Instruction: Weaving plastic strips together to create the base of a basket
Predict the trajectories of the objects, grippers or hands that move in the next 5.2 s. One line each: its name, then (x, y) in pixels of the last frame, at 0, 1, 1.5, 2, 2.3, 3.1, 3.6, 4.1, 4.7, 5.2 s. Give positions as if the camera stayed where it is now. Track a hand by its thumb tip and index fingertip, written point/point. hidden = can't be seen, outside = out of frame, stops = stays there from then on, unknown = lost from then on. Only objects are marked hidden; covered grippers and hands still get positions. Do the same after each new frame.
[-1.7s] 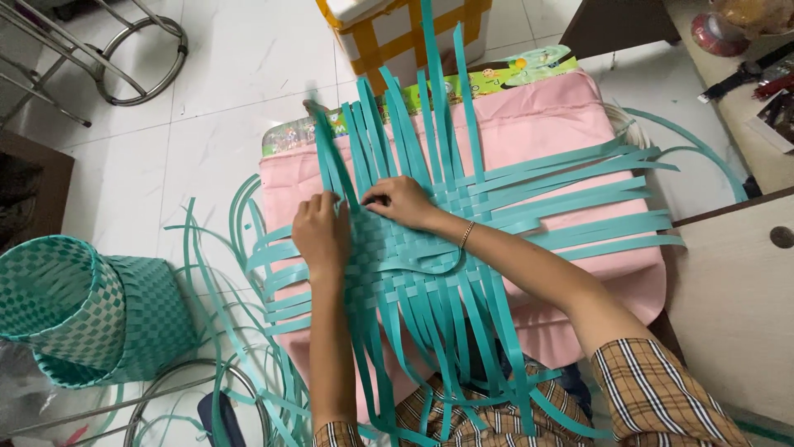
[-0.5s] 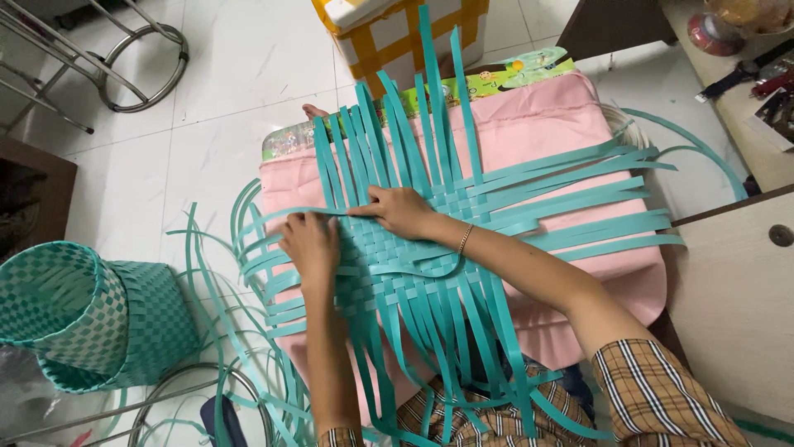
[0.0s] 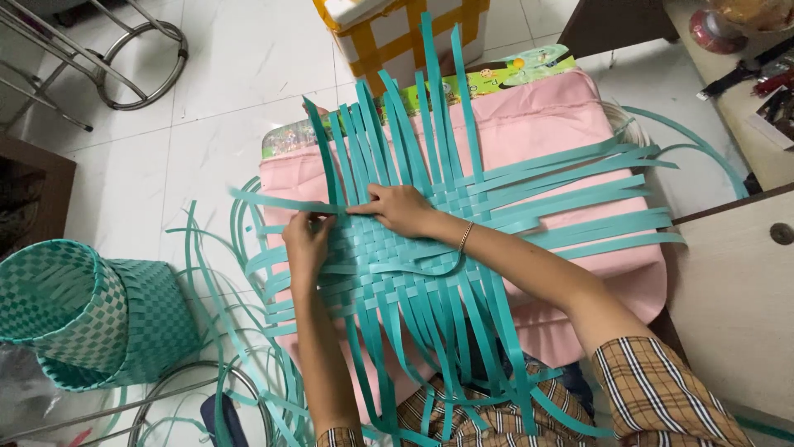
left hand: (330, 222)/(326, 217) (333, 228)/(328, 200) (347, 240)/(328, 236) (352, 243)/(332, 233) (356, 231)/(333, 206) (356, 231)/(331, 216) (361, 238)/(336, 213) (364, 238)/(338, 211) (356, 269)/(347, 202) (332, 264)/(348, 204)
right hand: (375, 208)/(348, 210) (372, 204)/(355, 199) (388, 213)/(387, 183) (388, 219)/(388, 187) (389, 218)/(386, 180) (388, 220)/(385, 179) (451, 212)/(453, 171) (464, 217)/(474, 183) (498, 237)/(489, 170) (513, 240)/(481, 176)

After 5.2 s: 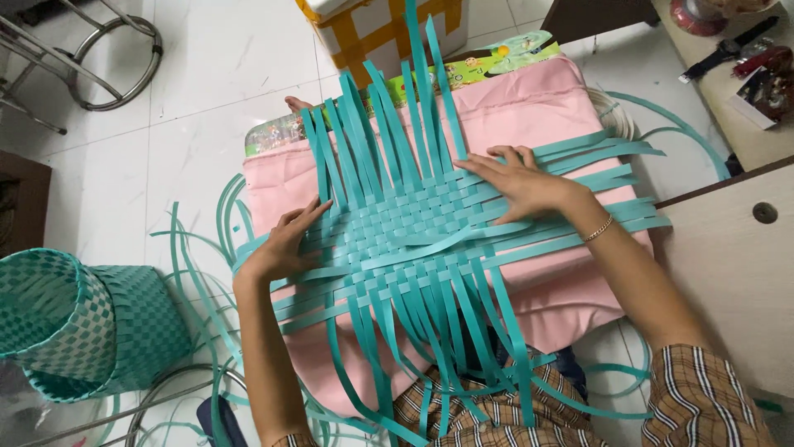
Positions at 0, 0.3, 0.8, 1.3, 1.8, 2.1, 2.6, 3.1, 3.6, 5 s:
left hand: (317, 262)/(329, 201) (326, 267)/(321, 196) (319, 255)/(329, 201) (317, 255)/(335, 199) (323, 257)/(338, 192) (322, 258)/(340, 193) (325, 256)/(345, 191) (322, 253)/(346, 190) (311, 261)/(336, 191) (320, 259)/(341, 188)
right hand: (497, 227)/(461, 165) (492, 227)/(457, 165) (489, 224)/(456, 168) (483, 225)/(452, 168) (485, 222)/(445, 174) (487, 222)/(444, 179) (476, 223)/(441, 177) (485, 218)/(441, 171) (477, 223)/(447, 165) (479, 226)/(451, 162)

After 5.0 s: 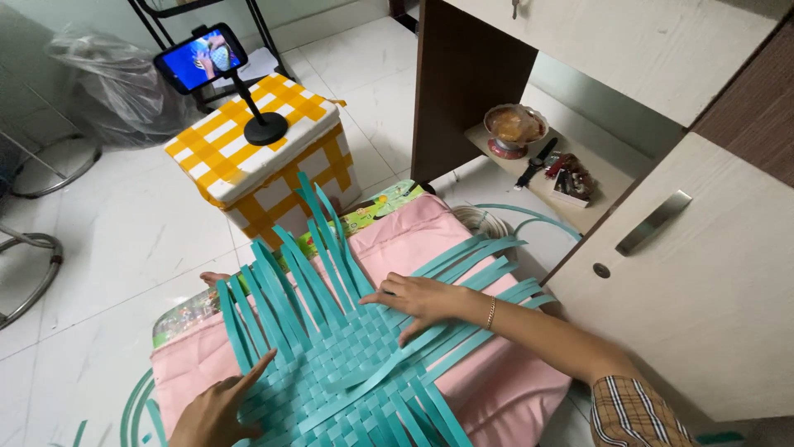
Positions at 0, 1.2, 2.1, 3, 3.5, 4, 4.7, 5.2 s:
teal woven basket base: (341, 380) (327, 393) (332, 379) (345, 353) (351, 354) (339, 354) (338, 354) (339, 360)
left hand: (254, 435)/(270, 349) (245, 443)/(262, 355) (271, 418)/(284, 337) (385, 299)/(383, 287) (390, 295)/(385, 288) (338, 295)/(341, 288) (289, 340)/(268, 336) (293, 343)/(263, 331)
right hand: (402, 350)/(364, 300) (414, 347)/(347, 320) (400, 352)/(358, 312) (428, 382)/(434, 380) (425, 381)/(429, 384) (425, 322)/(431, 322) (371, 307)/(372, 282) (349, 318)/(347, 295)

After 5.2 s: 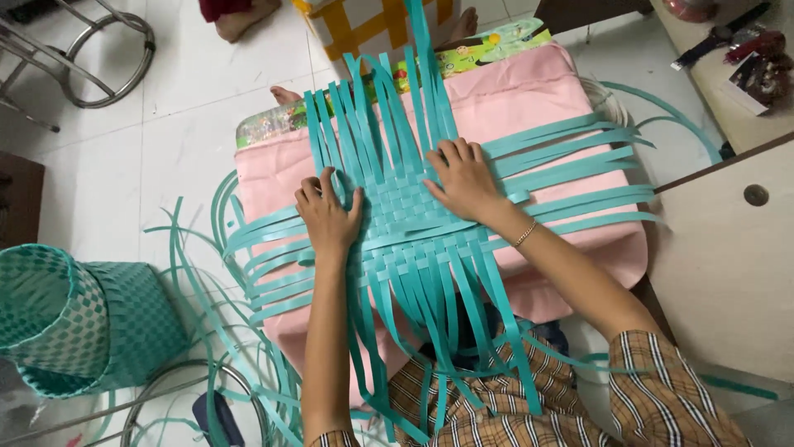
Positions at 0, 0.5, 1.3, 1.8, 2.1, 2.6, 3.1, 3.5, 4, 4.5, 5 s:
long teal plastic strip: hidden hidden hidden (241, 310) (234, 312) (119, 277) (313, 128) (369, 149) (415, 85) (371, 154) (364, 172)
left hand: (361, 191)/(332, 169) (362, 191)/(332, 171) (241, 293)/(248, 281) (251, 314)/(247, 319) (244, 313)/(242, 322) (126, 290)/(128, 285) (321, 118)/(317, 114) (380, 163)/(378, 141) (276, 142)/(275, 144) (338, 160)/(339, 135) (420, 138)/(420, 135)
right hand: (425, 180)/(429, 154) (420, 166)/(431, 162) (427, 170)/(434, 162) (421, 167)/(423, 155) (424, 170)/(426, 159) (423, 173)/(426, 161) (373, 143)/(366, 95) (417, 69)/(403, 69) (581, 11)/(558, 9) (453, 88)/(462, 75) (441, 126)/(441, 109)

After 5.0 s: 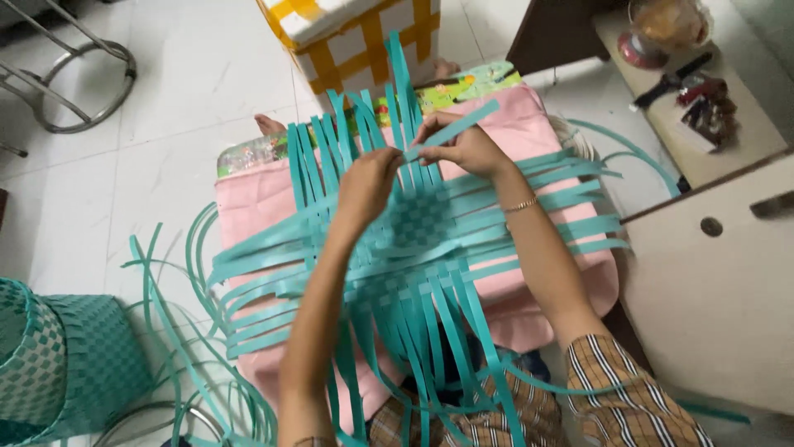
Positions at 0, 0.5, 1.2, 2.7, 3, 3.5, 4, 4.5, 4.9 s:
long teal plastic strip: (347, 194) (337, 236) (337, 230) (328, 220) (348, 205) (369, 189) (373, 190) (382, 186) (427, 176)
left hand: (401, 162)/(401, 160) (392, 160)/(396, 165) (422, 186)/(406, 162) (415, 179)/(407, 169) (414, 179)/(408, 169) (418, 185)/(418, 174) (421, 182)/(421, 167) (414, 184)/(414, 170) (415, 186)/(416, 173)
right hand: (422, 151)/(421, 135) (439, 183)/(438, 180) (430, 182)/(433, 174) (431, 164)/(433, 163) (465, 154)/(468, 155) (522, 135)/(515, 133) (509, 146)/(523, 135) (540, 136)/(553, 130) (605, 136)/(633, 121)

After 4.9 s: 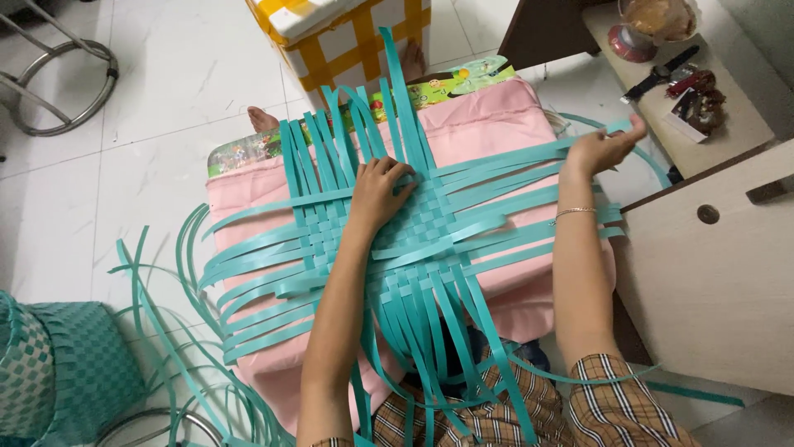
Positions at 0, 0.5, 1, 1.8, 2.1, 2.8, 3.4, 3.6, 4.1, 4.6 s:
long teal plastic strip: (422, 175) (430, 174) (397, 184) (417, 165) (418, 163) (410, 177) (410, 179) (410, 180) (398, 186) (409, 177)
left hand: (411, 187)/(411, 174) (413, 184)/(411, 172) (371, 154)/(380, 148) (412, 181)/(404, 147) (410, 179)/(402, 170) (402, 188)/(410, 186) (402, 175)/(400, 167) (396, 168)/(393, 151) (365, 161)/(360, 160) (385, 179)/(384, 180)
right hand: (601, 130)/(630, 114) (627, 137)/(655, 134) (412, 186)/(403, 173) (414, 176)/(423, 172) (413, 169)/(424, 170) (411, 180)/(408, 172) (422, 179)/(419, 176) (419, 174)/(416, 157) (391, 201)/(389, 182) (395, 176)/(402, 184)

